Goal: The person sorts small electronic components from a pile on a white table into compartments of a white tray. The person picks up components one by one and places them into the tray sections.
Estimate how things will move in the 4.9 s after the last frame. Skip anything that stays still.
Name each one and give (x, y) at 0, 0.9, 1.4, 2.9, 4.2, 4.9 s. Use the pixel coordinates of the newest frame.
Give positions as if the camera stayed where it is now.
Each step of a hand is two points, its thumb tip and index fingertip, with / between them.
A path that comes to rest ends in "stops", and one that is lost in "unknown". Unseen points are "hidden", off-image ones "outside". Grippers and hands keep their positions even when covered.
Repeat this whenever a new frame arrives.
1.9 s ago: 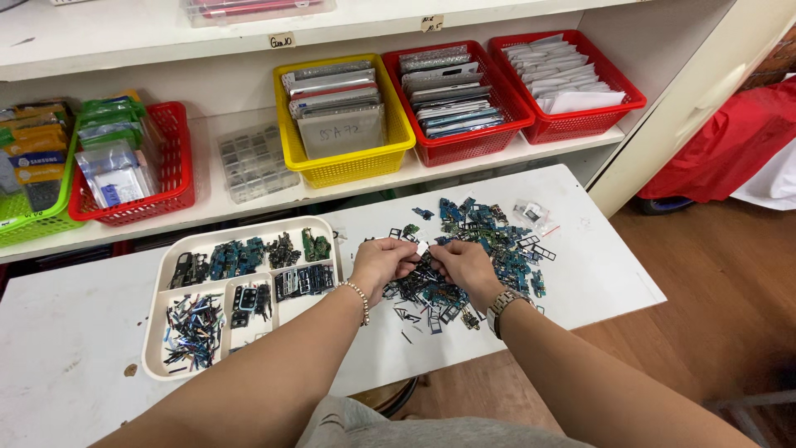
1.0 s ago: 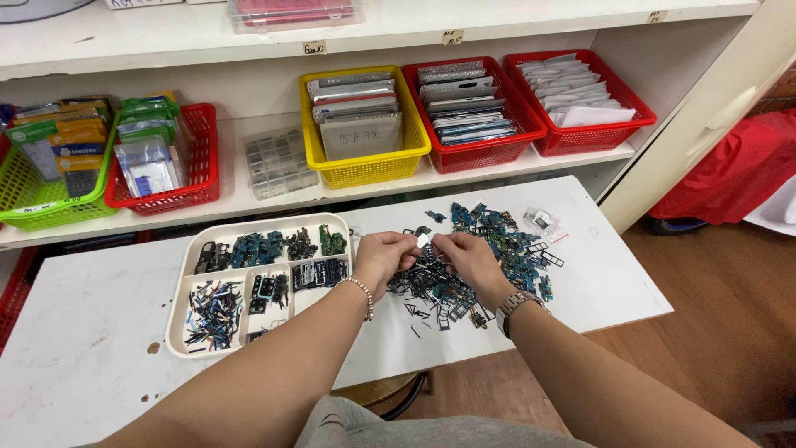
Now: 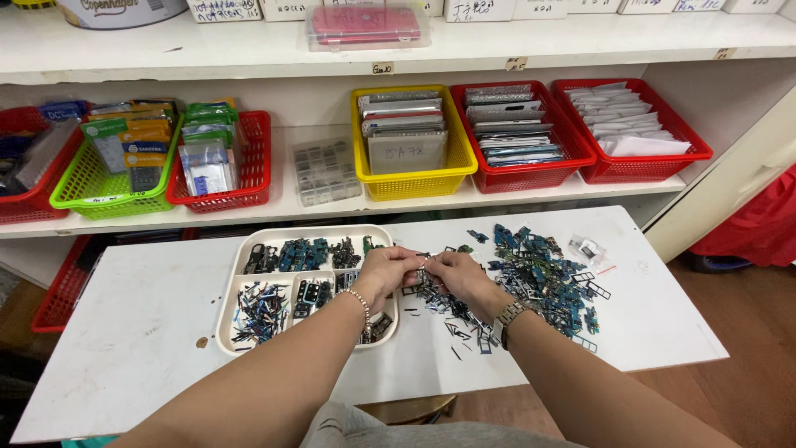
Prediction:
small white SIM tray: (423, 264) (370, 259) (349, 283) hidden hidden hidden
silver-edged SIM tray: hidden hidden hidden hidden (448, 255) (359, 280)
left hand: (422, 260)/(421, 260) (367, 262)/(369, 255) (340, 272)/(340, 270) (395, 264)/(395, 265) (445, 254)/(442, 248) (348, 283)/(346, 284)
right hand: (428, 262)/(426, 276) (378, 259)/(377, 264) (353, 284)/(362, 287) (410, 266)/(419, 268) (451, 265)/(451, 263) (373, 285)/(383, 276)

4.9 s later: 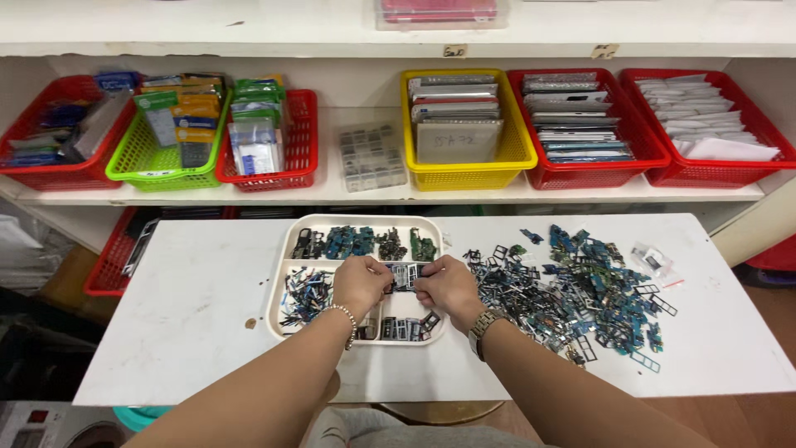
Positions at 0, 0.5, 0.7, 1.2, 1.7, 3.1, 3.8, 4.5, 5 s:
small dark SIM tray: hidden hidden hidden hidden (541, 286) (432, 285) hidden hidden hidden
left hand: (389, 279)/(387, 280) (382, 293)/(379, 268) (380, 296)/(382, 271) (458, 277)/(456, 265) (527, 299)/(531, 292) (422, 286)/(410, 286) (519, 306)/(515, 306) (512, 284)/(513, 278) (505, 288)/(504, 285)
right hand: (416, 284)/(425, 274) (398, 283)/(404, 279) (399, 286)/(405, 276) (483, 273)/(485, 275) (552, 292)/(554, 284) (435, 290)/(432, 278) (543, 327)/(553, 307) (553, 293)/(552, 286) (528, 302)/(523, 293)

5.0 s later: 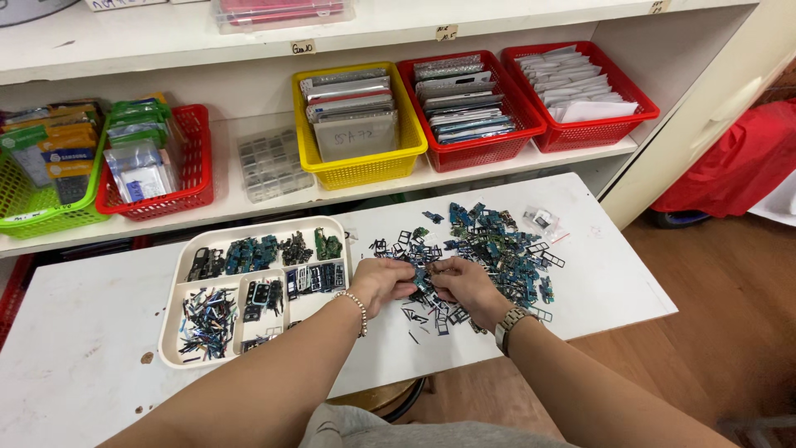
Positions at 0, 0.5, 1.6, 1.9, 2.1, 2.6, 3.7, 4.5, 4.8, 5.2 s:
blue circuit board: (422, 279) (364, 258) (257, 249) hidden hidden hidden hidden hidden hidden hidden
blue circuit board: hidden hidden hidden hidden hidden hidden (503, 251) (446, 239) (374, 236) (244, 251)
small blue circuit board: hidden hidden hidden hidden hidden hidden hidden hidden (390, 235) (290, 247)
left hand: (413, 272)/(413, 268) (356, 251)/(358, 248) (246, 260)/(239, 246) (273, 246)/(271, 237) (320, 247)/(322, 241) (446, 254)/(449, 251) (499, 247)/(496, 247) (439, 242)/(443, 243) (368, 243)/(371, 240) (239, 261)/(241, 258)
right hand: (431, 281)/(429, 273) (366, 266)/(366, 270) (266, 255)/(275, 245) (282, 247)/(287, 243) (331, 246)/(334, 245) (471, 256)/(473, 250) (510, 250)/(514, 247) (453, 241)/(453, 239) (388, 241)/(391, 240) (291, 254)/(296, 248)

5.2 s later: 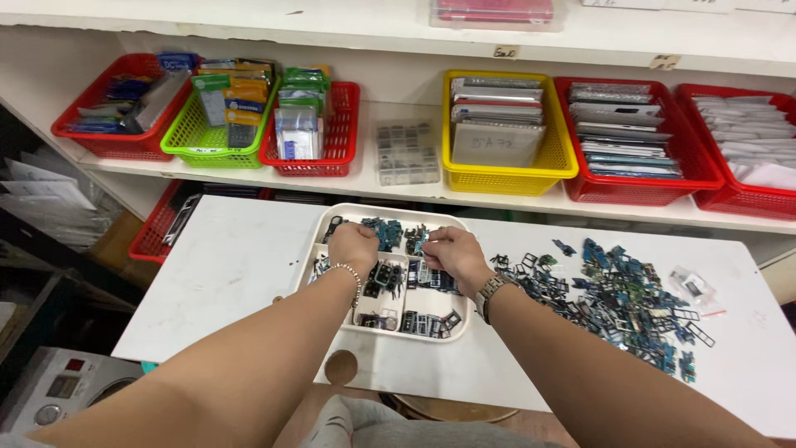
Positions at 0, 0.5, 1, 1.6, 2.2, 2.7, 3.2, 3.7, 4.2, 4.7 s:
small blue circuit board: (423, 239) (396, 232) hidden hidden hidden hidden hidden hidden hidden hidden
dark circuit board: hidden hidden hidden hidden hidden (562, 271) (551, 272) (547, 269) (497, 265) (429, 233)
left hand: (371, 239)/(372, 237) (366, 240)/(363, 239) (429, 232)/(427, 232) (528, 284)/(526, 274) (518, 293)/(515, 275) (553, 271)/(553, 271) (543, 270)/(542, 272) (533, 265)/(532, 273) (495, 258)/(491, 253) (401, 247)/(407, 235)
right hand: (424, 246)/(427, 241) (394, 240)/(400, 230) (435, 239)/(440, 236) (585, 307)/(581, 300) (559, 305)/(564, 294) (572, 281)/(569, 285) (575, 289)/(575, 287) (560, 276)/(560, 271) (513, 266)/(510, 262) (435, 244)/(439, 240)

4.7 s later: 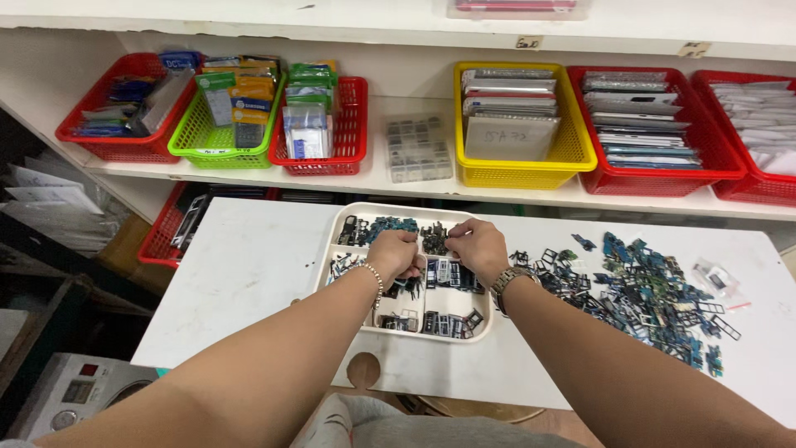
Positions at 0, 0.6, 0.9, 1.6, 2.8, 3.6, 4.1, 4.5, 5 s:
black SIM tray frame: hidden hidden hidden hidden (591, 299) (523, 290) (423, 290) (384, 308) hidden
black SIM tray frame: hidden hidden hidden hidden (557, 290) (508, 275) (398, 266) (381, 266) (416, 267)
left hand: (413, 249)/(418, 236) (458, 244)/(461, 252) (504, 261)/(508, 262) (543, 283)/(539, 278) (555, 295)/(556, 289) (507, 285)/(504, 278) (396, 268)/(392, 265) (377, 269)/(374, 264) (413, 273)/(411, 266)
right hand: (448, 244)/(452, 240) (467, 245)/(474, 243) (558, 271)/(561, 269) (557, 292)/(560, 282) (603, 301)/(591, 295) (529, 283)/(524, 286) (424, 299)/(423, 298) (393, 315)/(389, 310) (424, 275)/(422, 271)

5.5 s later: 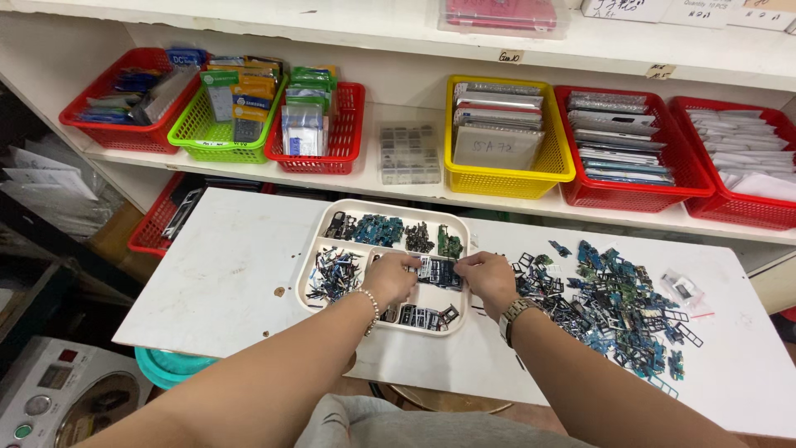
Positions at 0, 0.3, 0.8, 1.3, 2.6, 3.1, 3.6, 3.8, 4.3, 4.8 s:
black and silver SIM tray: hidden hidden hidden hidden (563, 324) (518, 284) (449, 266) (437, 266) (431, 271) hidden
left hand: (411, 281)/(418, 268) (416, 296)/(422, 265) (405, 278)/(410, 251) (407, 281)/(412, 238) (554, 325)/(556, 315) (507, 292)/(510, 293) (442, 275)/(443, 272) (433, 273)/(434, 272) (427, 274)/(429, 276) (445, 264)/(446, 263)
right hand: (458, 268)/(461, 269) (440, 268)/(446, 266) (437, 263)/(449, 256) (432, 286)/(433, 284) (563, 335)/(576, 335) (525, 292)/(525, 297) (453, 277)/(461, 268) (440, 274)/(445, 269) (432, 274)/(441, 268) (451, 263)/(459, 263)

